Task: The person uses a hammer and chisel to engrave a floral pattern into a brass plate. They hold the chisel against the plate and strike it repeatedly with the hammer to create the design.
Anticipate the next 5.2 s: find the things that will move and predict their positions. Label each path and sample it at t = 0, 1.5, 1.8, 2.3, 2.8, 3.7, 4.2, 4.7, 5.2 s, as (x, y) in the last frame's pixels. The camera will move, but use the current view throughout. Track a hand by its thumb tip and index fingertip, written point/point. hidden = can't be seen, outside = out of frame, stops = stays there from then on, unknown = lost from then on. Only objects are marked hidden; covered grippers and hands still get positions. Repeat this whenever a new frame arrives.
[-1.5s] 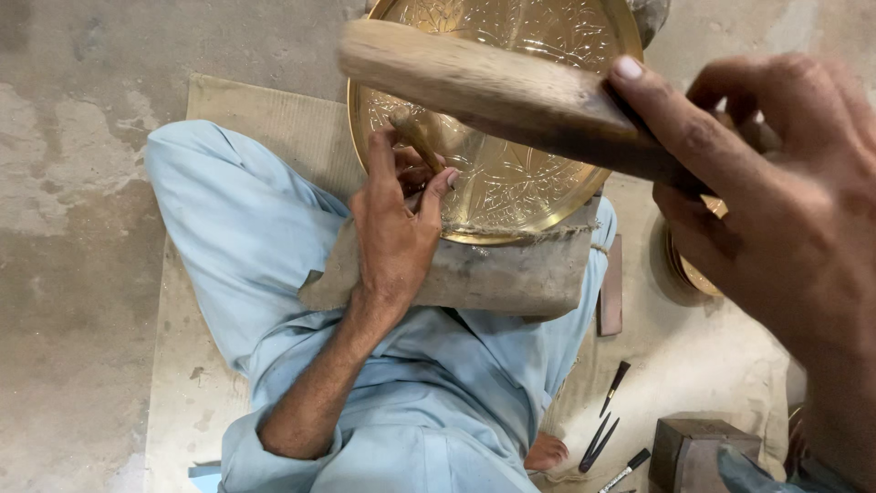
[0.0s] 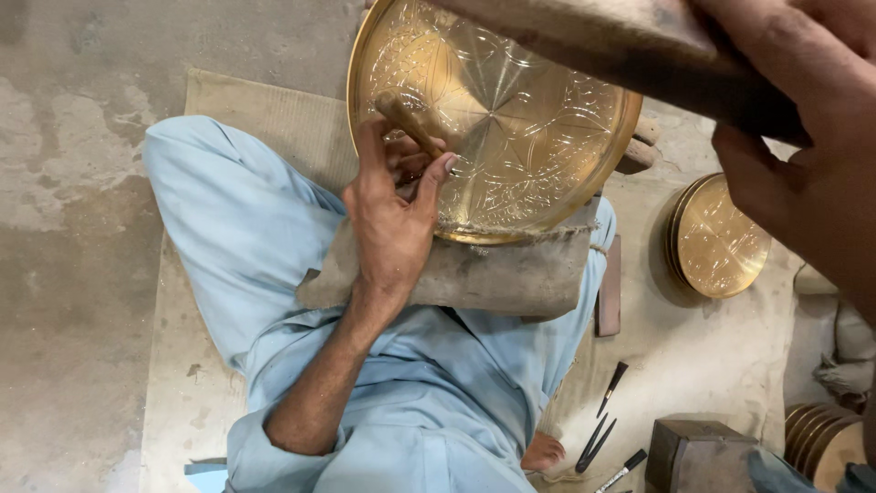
wooden mallet stick: (637, 48) (591, 82) (624, 72) (709, 148) (642, 192) (774, 106) (718, 103) (696, 164) (761, 120)
metal engraving chisel: (413, 130) (443, 127) (467, 127) (520, 141) (524, 142) (514, 131) (454, 113) (516, 115) (534, 121)
left hand: (448, 154)/(409, 123) (466, 156)/(441, 116) (473, 164)/(462, 104) (488, 172)/(521, 118) (487, 169)/(527, 113) (483, 168)/(509, 108) (474, 150)/(459, 92) (509, 162)/(518, 97) (515, 165)/(535, 99)
right hand: (711, 114)/outside (715, 105)/(644, 15) (713, 146)/(706, 34) (691, 205)/(731, 168) (662, 259)/(694, 200) (693, 194)/(728, 127) (689, 195)/(747, 121) (602, 255)/(614, 241) (668, 211)/(723, 170)

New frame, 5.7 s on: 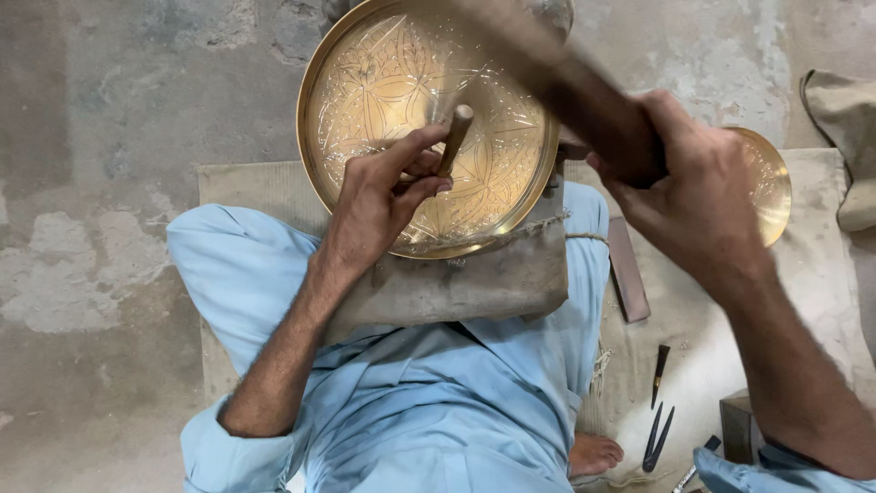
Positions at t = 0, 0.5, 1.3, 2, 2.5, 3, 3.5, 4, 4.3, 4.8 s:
wooden mallet stick: (568, 85) (595, 105) (543, 80) (533, 101) (606, 78) (640, 100) (658, 129) (560, 100) (571, 86) (586, 88)
metal engraving chisel: (453, 142) (468, 156) (441, 147) (440, 144) (453, 146) (468, 159) (473, 177) (436, 144) (435, 147) (449, 148)
left hand: (445, 180)/(449, 126) (450, 192)/(465, 138) (442, 187)/(435, 129) (440, 182)/(435, 126) (444, 184)/(446, 128) (446, 193)/(466, 138) (440, 199)/(473, 153) (436, 185)/(427, 125) (435, 184)/(427, 128) (439, 185)/(441, 132)
right hand: (596, 158)/(623, 114) (603, 179)/(641, 147) (580, 149)/(603, 104) (607, 166)/(614, 131) (587, 148)/(627, 98) (589, 170)/(626, 142) (592, 200)/(624, 182) (618, 171)/(622, 104) (628, 163)/(614, 64) (600, 169)/(610, 84)

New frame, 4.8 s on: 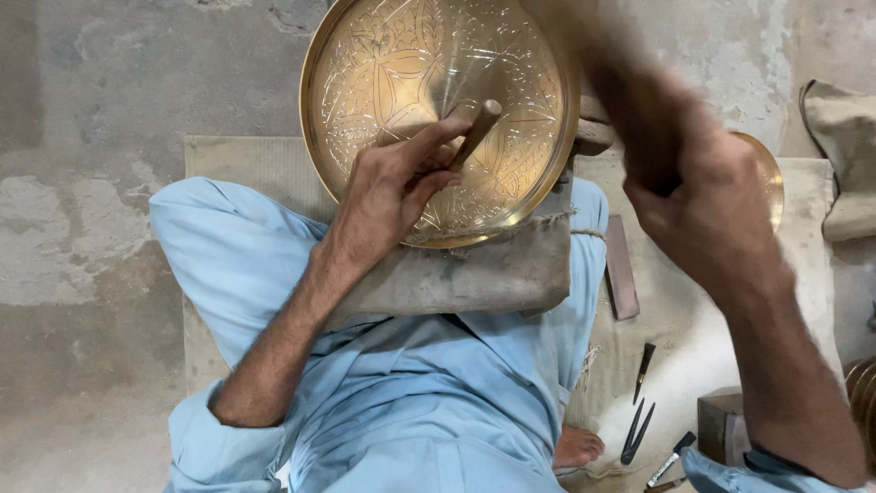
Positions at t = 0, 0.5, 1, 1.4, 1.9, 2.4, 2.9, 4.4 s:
wooden mallet stick: (623, 85) (638, 109) (653, 108) (565, 90) (575, 103) (626, 77) (612, 86) (612, 137)
metal engraving chisel: (472, 138) (488, 153) (487, 155) (467, 142) (463, 137) (466, 138) (469, 139) (455, 131)
left hand: (458, 177)/(466, 121) (459, 185)/(490, 132) (459, 189)/(487, 133) (454, 182)/(462, 123) (453, 177)/(455, 116) (457, 179)/(459, 120) (454, 177)/(464, 121) (448, 176)/(449, 116)
right hand: (628, 169)/(651, 82) (621, 193)/(637, 149) (614, 195)/(636, 156) (639, 161)/(642, 100) (656, 183)/(647, 112) (634, 146)/(664, 89) (627, 146)/(655, 105) (610, 218)/(652, 159)

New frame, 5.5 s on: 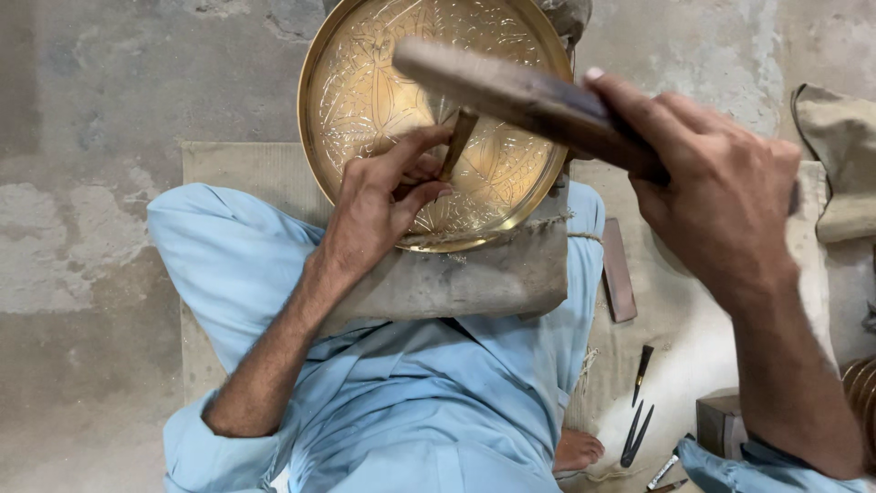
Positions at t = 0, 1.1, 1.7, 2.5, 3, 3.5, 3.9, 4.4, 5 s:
wooden mallet stick: (568, 116) (650, 117) (596, 115) (594, 122) (576, 144) (584, 141) (638, 112) (681, 148) (602, 166)
metal engraving chisel: (456, 145) (495, 168) (477, 158) (457, 149) (462, 156) (468, 149) (475, 159) (492, 181) (453, 148)
left hand: (448, 189)/(450, 131) (462, 197)/(496, 143) (455, 194)/(471, 135) (447, 195)/(454, 133) (449, 194)/(457, 136) (454, 194)/(463, 138) (452, 198)/(467, 139) (454, 206)/(490, 160) (443, 194)/(444, 137)
right hand: (623, 157)/(610, 86) (623, 193)/(654, 146) (620, 210)/(628, 135) (614, 207)/(641, 127) (639, 192)/(621, 125) (637, 197)/(619, 126) (627, 188)/(670, 106) (626, 211)/(670, 173) (621, 232)/(638, 163)

